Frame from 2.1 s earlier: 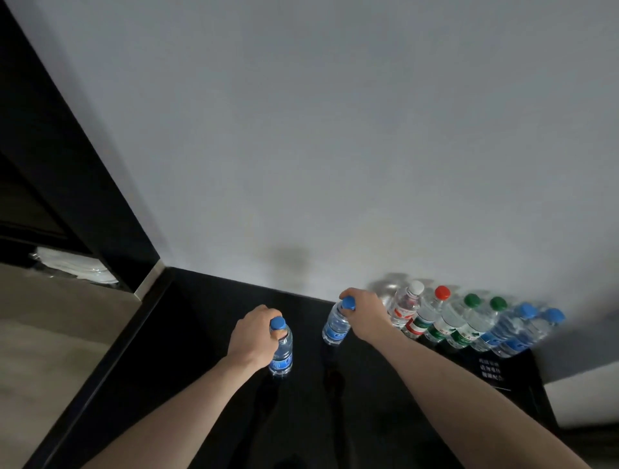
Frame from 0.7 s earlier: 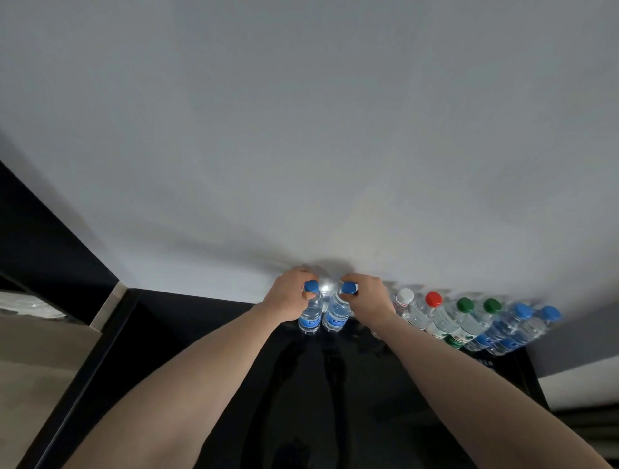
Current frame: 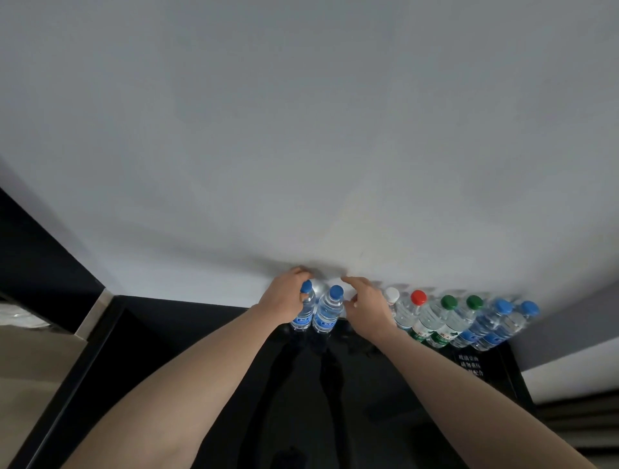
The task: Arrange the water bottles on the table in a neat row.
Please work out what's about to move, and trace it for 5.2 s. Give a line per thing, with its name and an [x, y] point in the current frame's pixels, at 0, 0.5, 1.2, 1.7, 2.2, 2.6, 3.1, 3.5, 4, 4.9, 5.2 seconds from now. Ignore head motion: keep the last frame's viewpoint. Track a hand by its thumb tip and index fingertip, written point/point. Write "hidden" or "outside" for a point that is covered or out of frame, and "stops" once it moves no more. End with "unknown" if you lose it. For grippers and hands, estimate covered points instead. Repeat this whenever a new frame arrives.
white-capped water bottle: [389, 302] [377, 317] [350, 313] stops
red-capped water bottle: [407, 312] [407, 312] [407, 312] [407, 312] [413, 323] [392, 322] [380, 321] [378, 317] [374, 310] stops
green-capped water bottle: [431, 319] [431, 319] [431, 319] [431, 319] [432, 322] [415, 323] [402, 319] [399, 310] stops
green-capped water bottle: [456, 322] [456, 322] [456, 322] [456, 322] [456, 322] [456, 322] [456, 322] [458, 324] [434, 323] [427, 329] [427, 329]
left hand: [304, 291]/[311, 274] [333, 297]/[340, 284] [329, 291]/[335, 285] [375, 284]/[380, 266] [420, 304]/[428, 295] [399, 298]/[403, 293] [395, 290]/[400, 285] [385, 297]/[394, 293] [401, 297]/[410, 284] [479, 310]/[494, 298] [495, 310]/[514, 303]
right hand: [350, 300]/[344, 277] [385, 303]/[384, 289] [355, 298]/[354, 282] [438, 291]/[428, 278] [451, 312]/[440, 296] [435, 309]/[427, 297] [430, 296]/[424, 286] [480, 312]/[472, 303] [445, 307]/[446, 302] [542, 323]/[525, 300] [540, 322]/[521, 303]

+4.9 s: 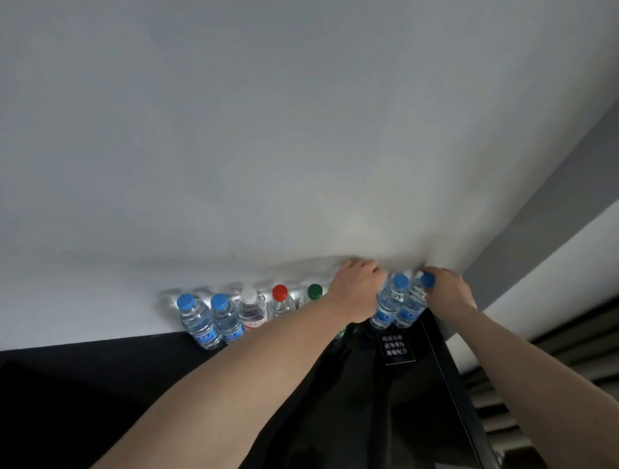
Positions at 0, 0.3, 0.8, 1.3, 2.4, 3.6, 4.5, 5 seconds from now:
blue-capped water bottle: [389, 302] [395, 306] [363, 312] [362, 313] [360, 306] stops
blue-capped water bottle: [413, 301] [412, 302] [385, 304] [385, 304] [392, 300] stops
blue-capped water bottle: hidden hidden hidden hidden outside outside [69, 402] [130, 351]
left hand: [368, 292]/[382, 275] [386, 288]/[406, 276] [357, 284]/[372, 276] [354, 288]/[371, 278] outside outside [65, 377]/[69, 367] [113, 340]/[128, 321]
right hand: [436, 292]/[421, 270] [436, 290]/[419, 274] [401, 290]/[386, 273] [402, 291]/[397, 268] outside outside [179, 417]/[192, 356] [187, 345]/[186, 299]

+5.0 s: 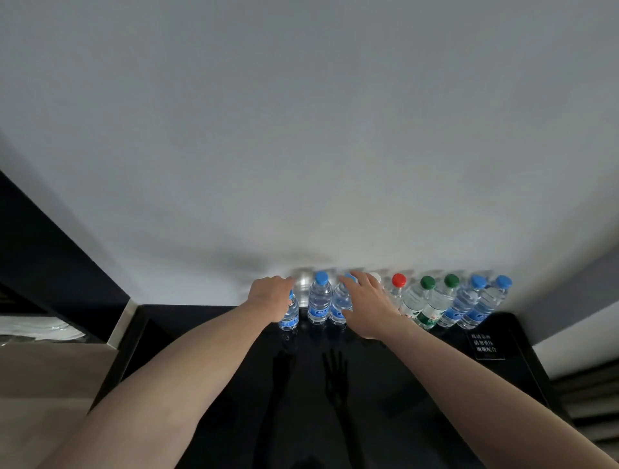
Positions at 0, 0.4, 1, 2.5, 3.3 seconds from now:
blue-capped water bottle: [288, 311] [294, 307] [298, 302] [297, 295] [297, 295]
left hand: [277, 301]/[285, 287] [287, 294]/[294, 281] [283, 292]/[297, 286] [330, 306]/[325, 271] [337, 314]/[343, 270]
right hand: [347, 310]/[341, 274] [343, 303]/[331, 270] [338, 302]/[328, 268] [468, 313]/[475, 273] [490, 317]/[491, 278]

